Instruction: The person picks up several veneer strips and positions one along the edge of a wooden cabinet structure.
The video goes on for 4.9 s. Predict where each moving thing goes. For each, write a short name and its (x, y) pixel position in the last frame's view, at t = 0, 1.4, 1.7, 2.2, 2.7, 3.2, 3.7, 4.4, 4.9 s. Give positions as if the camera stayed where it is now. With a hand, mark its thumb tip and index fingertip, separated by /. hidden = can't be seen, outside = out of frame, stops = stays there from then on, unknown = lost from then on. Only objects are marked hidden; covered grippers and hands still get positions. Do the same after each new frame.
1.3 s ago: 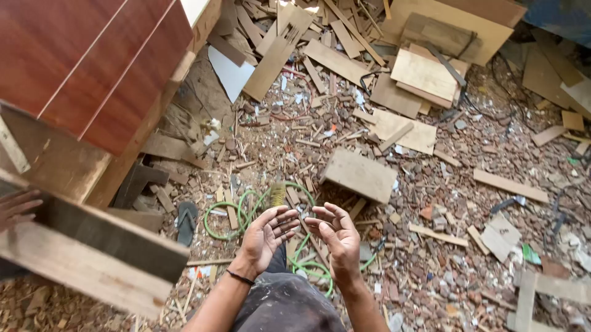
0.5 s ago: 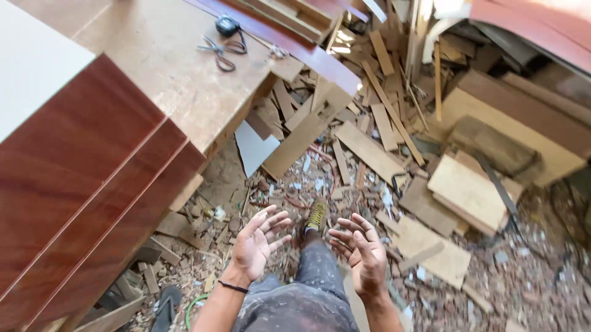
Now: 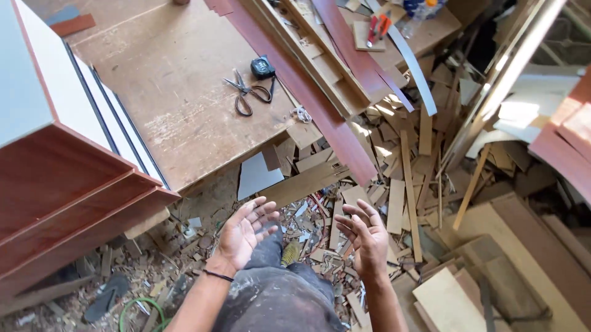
left hand: (249, 205)/(263, 199) (213, 2)/(213, 8) outside/(208, 1) outside/(216, 3) outside/(210, 3) outside/(208, 6) outside/(216, 12) (231, 7)/(224, 23) (237, 22)/(239, 28)
right hand: (356, 218)/(358, 201) (236, 6)/(240, 5) outside outside/(222, 0) (220, 4)/outside (221, 3)/(229, 6) (228, 8)/(235, 5) (237, 21)/(238, 21) (260, 31)/(268, 22)

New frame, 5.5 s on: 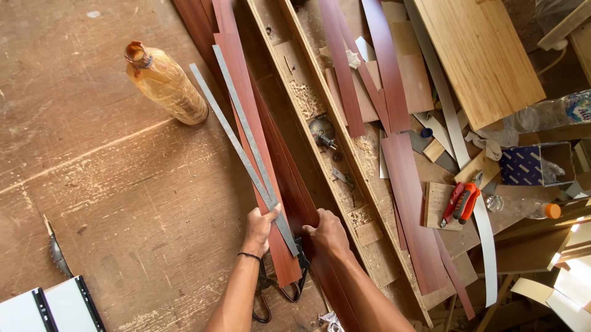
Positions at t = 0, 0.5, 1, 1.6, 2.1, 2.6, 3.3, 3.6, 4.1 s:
bunch of short red-brown and narrow grey veneer strips: (254, 161) (283, 179) (349, 257) outside outside hidden hidden hidden hidden
long red-brown veneer strips with grey backs: (295, 194) (329, 221) outside outside outside outside hidden hidden hidden
left hand: (279, 206)/(275, 204) (299, 209)/(303, 206) (382, 292)/(371, 288) outside outside outside outside outside outside
right hand: (303, 227)/(320, 209) (333, 253)/(336, 231) outside/(397, 305) outside outside unknown

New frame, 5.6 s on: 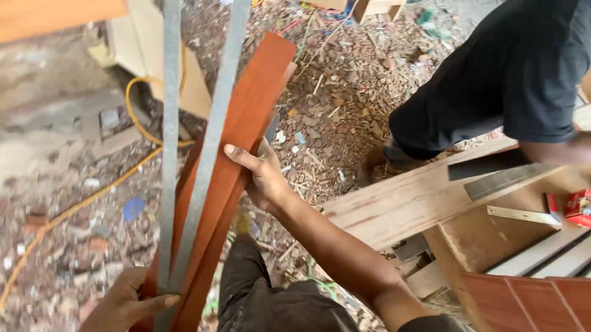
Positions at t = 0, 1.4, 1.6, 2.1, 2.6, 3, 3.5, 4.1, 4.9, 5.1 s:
bunch of short red-brown and narrow grey veneer strips: (208, 171) outside outside outside outside outside outside outside outside outside
long red-brown veneer strips with grey backs: (226, 207) outside outside outside outside outside outside outside outside outside
left hand: (172, 298)/(176, 278) (333, 19)/(336, 24) (335, 6)/(336, 10) outside outside outside outside outside outside outside
right hand: (229, 147)/(237, 127) outside outside outside outside outside outside outside outside outside

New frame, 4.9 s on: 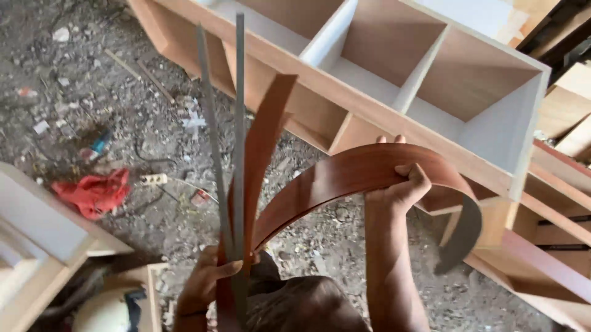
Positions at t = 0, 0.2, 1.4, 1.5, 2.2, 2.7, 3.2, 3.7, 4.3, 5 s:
bunch of short red-brown and narrow grey veneer strips: (245, 175) (241, 138) (193, 14) (206, 7) (219, 15) (216, 18) (207, 32) (203, 34) (164, 25) outside
long red-brown veneer strips with grey backs: (369, 166) (348, 113) (338, 98) (338, 101) (334, 110) (323, 99) (320, 74) (305, 57) (295, 45) (288, 12)
left hand: (240, 263)/(248, 250) (226, 203)/(244, 189) (230, 44)/(225, 43) (241, 40)/(237, 43) (244, 46)/(235, 42) (236, 47)/(229, 40) (225, 58)/(224, 61) (231, 55)/(226, 54) (193, 37)/(191, 34) outside
right hand: (399, 169)/(406, 142) (365, 115)/(383, 94) (365, 96)/(369, 97) (364, 97)/(368, 100) (368, 102)/(370, 113) (356, 98)/(359, 105) (344, 66)/(360, 80) (332, 47)/(335, 51) (328, 35)/(330, 37) (329, 28)/(331, 30)

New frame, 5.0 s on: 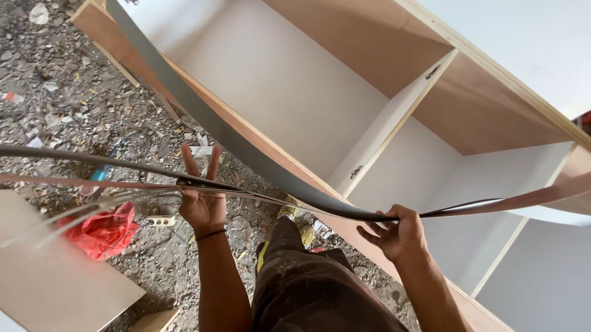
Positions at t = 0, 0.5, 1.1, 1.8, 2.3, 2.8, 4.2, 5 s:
bunch of short red-brown and narrow grey veneer strips: (139, 189) (182, 134) (261, 114) (248, 115) (253, 106) hidden (185, 117) (197, 106)
long red-brown veneer strips with grey backs: (332, 205) (348, 192) (353, 197) (364, 193) (381, 182) (428, 224) (329, 204) (331, 212)
left hand: (185, 188)/(177, 178) (212, 152)/(210, 134) (271, 127)/(273, 120) (251, 99)/(254, 97) (254, 101)/(255, 98) (244, 114)/(246, 109) (218, 134)/(211, 126) (229, 113)/(226, 104)
right hand: (389, 212)/(392, 215) (384, 205)/(387, 211) (382, 210)/(388, 219) (404, 222)/(379, 222) (472, 234)/(447, 218) (517, 282)/(525, 289) (443, 305)/(440, 308) (452, 317)/(471, 331)

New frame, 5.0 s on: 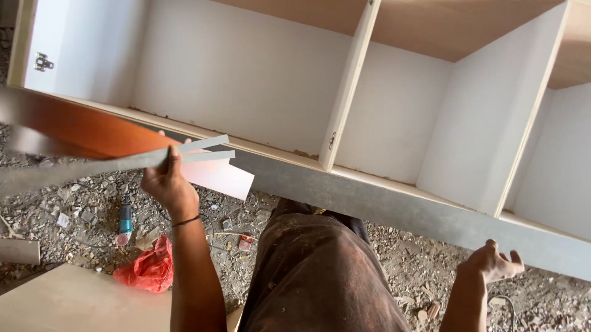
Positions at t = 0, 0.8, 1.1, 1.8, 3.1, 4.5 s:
bunch of short red-brown and narrow grey veneer strips: (139, 159) (498, 185) (489, 238) (534, 278) (585, 301) outside
notched grey-backed veneer strip: (78, 124) (486, 123) (529, 195) (501, 237) (529, 250) (541, 251)
left hand: (175, 149)/(168, 141) (322, 181)/(358, 166) (332, 183)/(367, 179) (391, 222)/(429, 199) (437, 218)/(437, 206) (521, 275)/(550, 241)
right hand: (487, 243)/(511, 250) (387, 179)/(412, 156) (430, 198)/(416, 189) (518, 259)/(505, 244) (562, 273)/(569, 290) (569, 276)/(576, 292)

